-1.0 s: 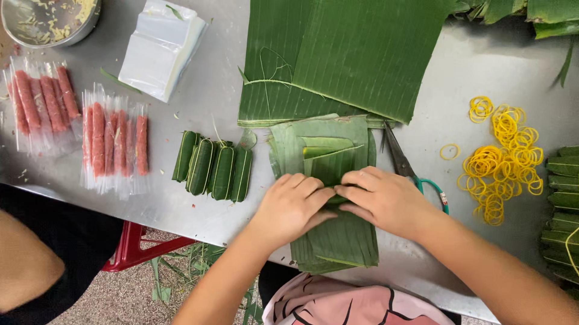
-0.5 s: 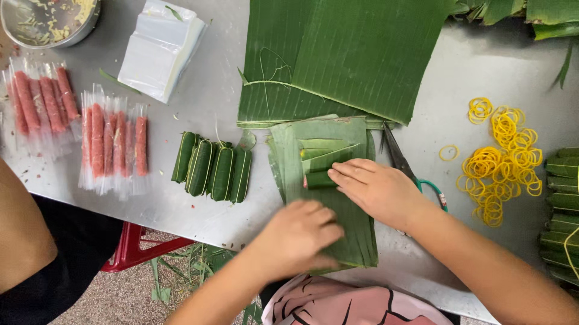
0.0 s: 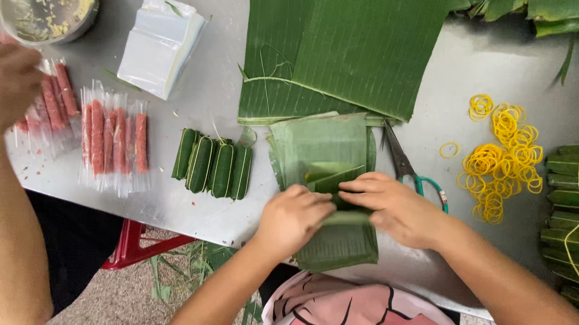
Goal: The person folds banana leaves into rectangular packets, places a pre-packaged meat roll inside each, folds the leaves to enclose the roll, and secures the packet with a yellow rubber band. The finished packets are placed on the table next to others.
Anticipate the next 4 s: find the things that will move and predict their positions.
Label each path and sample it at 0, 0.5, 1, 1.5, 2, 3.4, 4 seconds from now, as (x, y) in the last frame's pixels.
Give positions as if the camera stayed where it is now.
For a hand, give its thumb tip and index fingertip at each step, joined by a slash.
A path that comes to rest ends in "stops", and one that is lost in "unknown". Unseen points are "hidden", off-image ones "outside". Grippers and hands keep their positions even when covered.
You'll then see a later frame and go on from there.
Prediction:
rolled banana leaf packet: (340, 200) (332, 202) (336, 181) (333, 159) (324, 131) (339, 214) (343, 226)
pale green banana leaf sheet: (326, 172) (323, 165) (324, 158) (326, 145) (324, 129) (338, 214) (343, 226)
left hand: (324, 216)/(328, 203) (331, 211)/(326, 195) (329, 190)/(324, 178) (328, 175)/(324, 156) (323, 147)/(315, 118) (349, 236)/(336, 180) (353, 248)/(358, 193)
right hand: (364, 216)/(346, 196) (341, 217)/(337, 194) (342, 197)/(339, 177) (342, 175)/(338, 150) (335, 146)/(333, 119) (349, 245)/(343, 203) (356, 254)/(350, 223)

